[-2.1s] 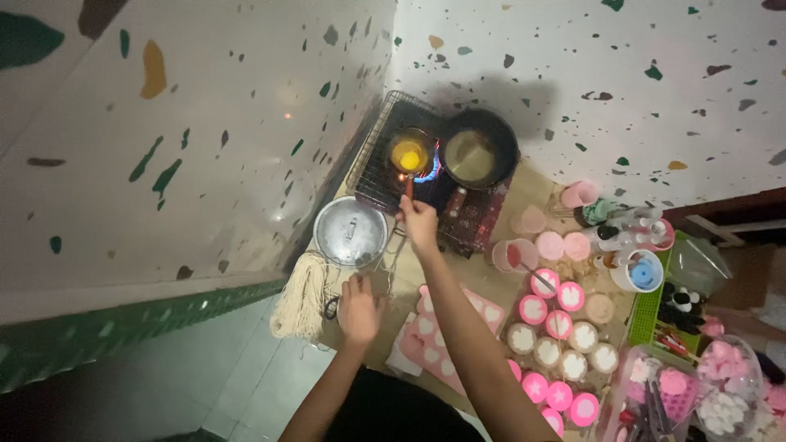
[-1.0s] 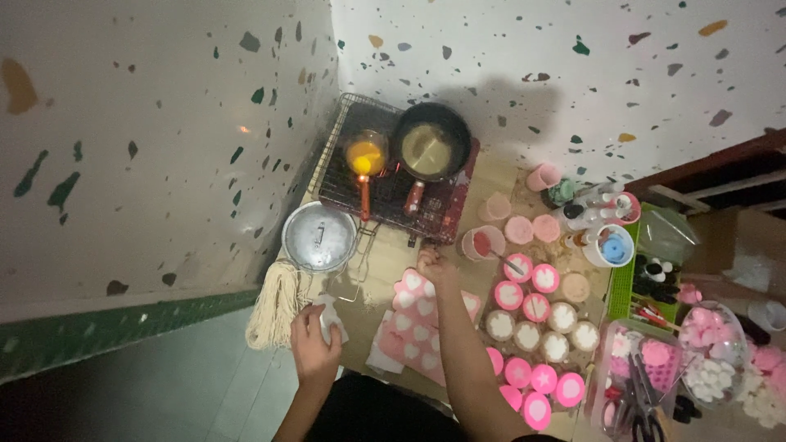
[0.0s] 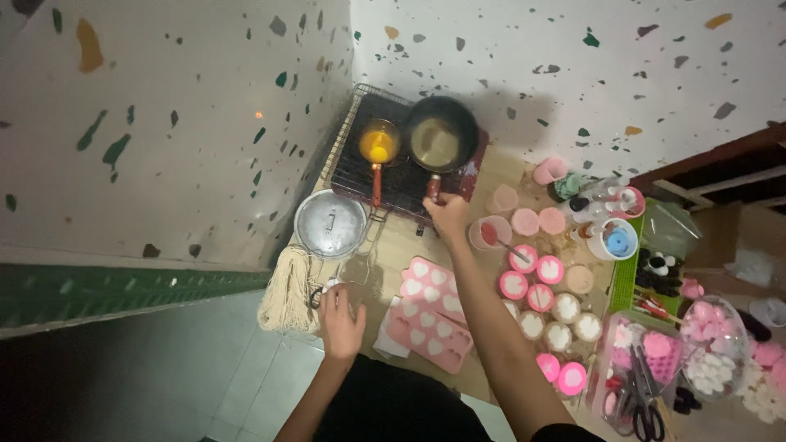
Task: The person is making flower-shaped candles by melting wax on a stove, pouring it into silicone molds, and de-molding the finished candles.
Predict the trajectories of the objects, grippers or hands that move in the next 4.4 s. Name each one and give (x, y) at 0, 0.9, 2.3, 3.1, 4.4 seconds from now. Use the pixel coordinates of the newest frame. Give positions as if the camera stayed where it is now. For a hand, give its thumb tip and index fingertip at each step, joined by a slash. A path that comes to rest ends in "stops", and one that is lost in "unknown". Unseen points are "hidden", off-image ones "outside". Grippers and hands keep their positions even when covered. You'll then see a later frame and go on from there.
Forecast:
round pink silicone flower mold: (550, 270) (557, 281) (569, 380) (506, 332) (235, 347)
white daisy candle: (550, 270) (557, 280) (570, 380) (504, 330) (235, 346)
crumpled white tissue: (334, 289) (346, 307) stops
left hand: (361, 306)/(348, 285) (396, 338)/(390, 320) (534, 332)/(537, 325) (475, 309)/(456, 277) (245, 339)/(228, 323)
right hand: (425, 201)/(433, 199) (538, 281)/(562, 278) (565, 347)/(550, 356) (573, 396)/(574, 393) (309, 311)/(319, 308)

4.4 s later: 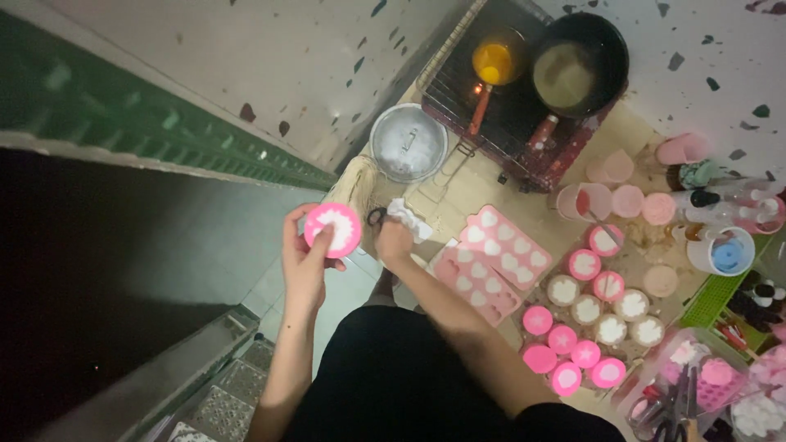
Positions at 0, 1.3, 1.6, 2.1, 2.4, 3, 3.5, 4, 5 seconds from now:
round pink silicone flower mold: (333, 230) (612, 326) (643, 362) (586, 353) (549, 332) (380, 219) (425, 231) (706, 329) (673, 350)
white daisy candle: (333, 228) (614, 327) (643, 365) (589, 351) (552, 331) (381, 216) (426, 230) (700, 328) (673, 352)
small black-handled scissors: (378, 217) outside outside (607, 428) (590, 421) (525, 334) (530, 331) (569, 365) (569, 365)
left hand: (327, 228)/(314, 207) (612, 309)/(628, 292) (657, 364)/(663, 335) (597, 362)/(602, 337) (552, 340)/(558, 312) (390, 224)/(369, 206) (429, 239)/(410, 212) (578, 240)/(576, 242) (691, 348)/(683, 350)
right hand: (374, 226)/(383, 226) (607, 425)/(645, 417) (612, 435)/(641, 436) (563, 422)/(584, 438) (550, 418)/(572, 416) (508, 326)/(519, 329) (521, 317)/(524, 314) (714, 348)/(713, 340) (674, 385)/(658, 368)

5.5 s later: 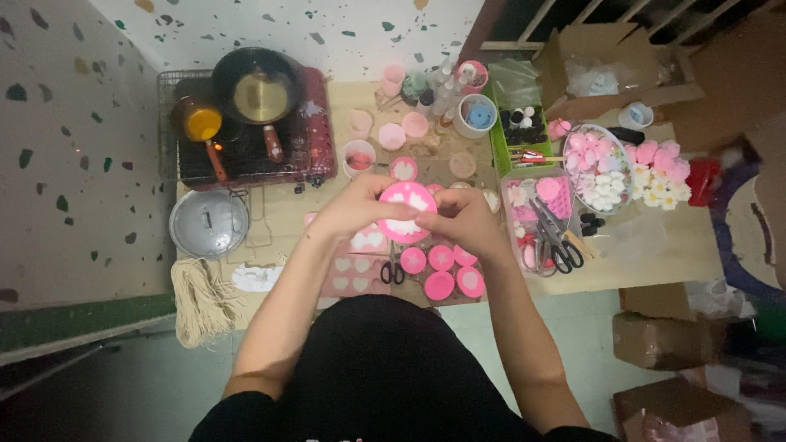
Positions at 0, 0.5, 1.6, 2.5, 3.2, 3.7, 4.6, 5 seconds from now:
left hand: (411, 215)/(417, 206) (407, 201)/(414, 194) (415, 218)/(419, 208) (414, 210)/(428, 199) (418, 225)/(434, 208) (408, 228)/(428, 216) (410, 225)/(422, 209) (418, 202)/(423, 194)
right hand: (421, 222)/(425, 220) (424, 218)/(418, 213) (428, 212)/(438, 215) (445, 209)/(430, 208) (436, 218)/(441, 221) (437, 232)/(430, 228) (435, 227)/(428, 219) (432, 223)/(434, 208)

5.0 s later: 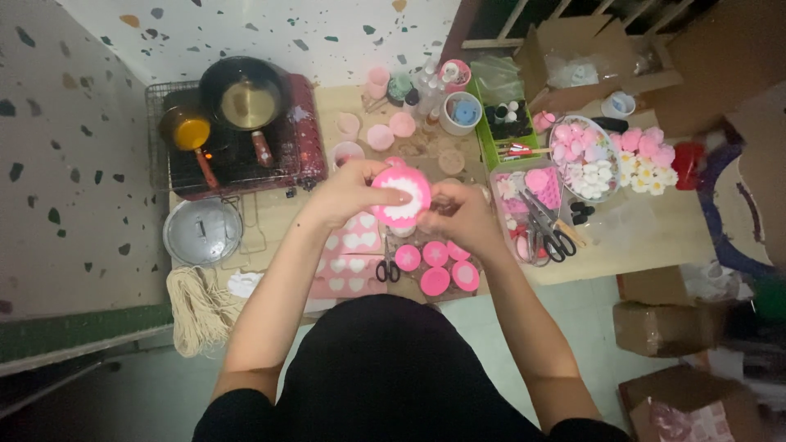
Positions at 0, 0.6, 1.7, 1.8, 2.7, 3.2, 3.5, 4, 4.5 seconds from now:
round pink silicone flower mold: (400, 196) (397, 215) (406, 172) (408, 191) (408, 202) (420, 207) (418, 203) (418, 218) (420, 224)
white daisy candle: (402, 198) (396, 217) (406, 174) (408, 191) (410, 205) (421, 208) (418, 203) (418, 219) (421, 226)
left hand: (403, 199)/(408, 191) (394, 223)/(412, 204) (408, 181)/(411, 165) (410, 196)/(415, 178) (410, 203)/(416, 196) (418, 209)/(423, 200) (418, 198)/(424, 195) (411, 226)/(421, 213) (412, 234)/(419, 221)
right hand: (419, 218)/(420, 204) (420, 221)/(418, 223) (437, 186)/(423, 195) (437, 187)/(429, 183) (433, 205)/(429, 199) (442, 196)/(437, 185) (435, 209)/(434, 191) (445, 216)/(434, 212) (446, 215)/(428, 214)

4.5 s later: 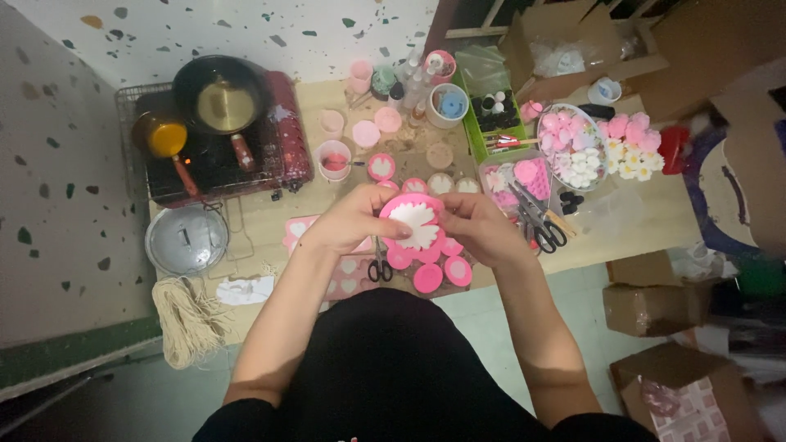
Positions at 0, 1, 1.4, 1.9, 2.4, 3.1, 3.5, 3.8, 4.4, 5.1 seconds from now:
round pink silicone flower mold: (413, 222) (453, 212) (447, 226) (464, 264) (498, 257) (590, 218) (621, 181) (630, 170) (603, 166) (556, 199)
white daisy candle: (414, 225) (454, 212) (447, 225) (464, 263) (498, 257) (590, 217) (665, 142) (665, 135) (611, 168) hidden
left hand: (405, 233)/(411, 220) (429, 189)/(441, 189) (424, 199)/(435, 201) (451, 235)/(461, 237) (489, 224)/(490, 225) (552, 207)/(560, 207) (615, 164)/(608, 167) (621, 154)/(615, 157) (591, 157)/(587, 156) (539, 199)/(538, 194)
right hand: (439, 213)/(420, 211) (448, 236)/(478, 175) (444, 246)/(454, 202) (468, 281)/(481, 240) (511, 268)/(516, 243) (639, 218)/(644, 194) (684, 140)/(656, 133) (685, 132)/(654, 129) (609, 171)/(615, 165) (618, 132)/(614, 134)

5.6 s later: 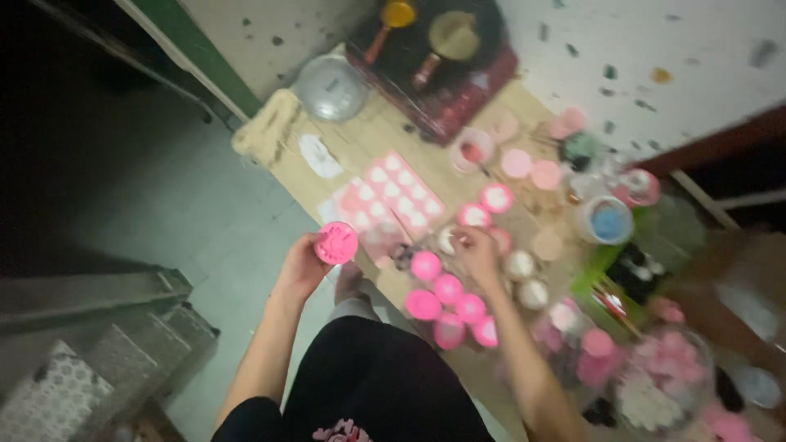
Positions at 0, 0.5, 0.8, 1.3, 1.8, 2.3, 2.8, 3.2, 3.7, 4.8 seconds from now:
round pink silicone flower mold: (336, 243) (266, 204) (263, 196) (260, 193) (272, 164) (305, 104) (303, 94) (303, 97) (307, 93) (325, 104)
short candle wick: hidden hidden hidden hidden (349, 157) (323, 116) (309, 113) (309, 110) (310, 103) (332, 115)
left hand: (318, 238)/(334, 232) (250, 196)/(262, 197) (246, 189)/(260, 190) (243, 184)/(257, 187) (255, 159)/(259, 166) (285, 102)/(288, 98) (291, 99)/(298, 92) (294, 105)/(297, 95) (302, 113)/(297, 95) (317, 117)/(309, 106)
right hand: (451, 240)/(450, 235) (368, 178)/(364, 177) (360, 175)/(359, 173) (359, 170)/(357, 167) (352, 157)/(354, 154) (311, 119)/(314, 108) (306, 115)/(311, 106) (307, 116)/(312, 106) (307, 109)/(314, 102) (328, 117)/(331, 106)

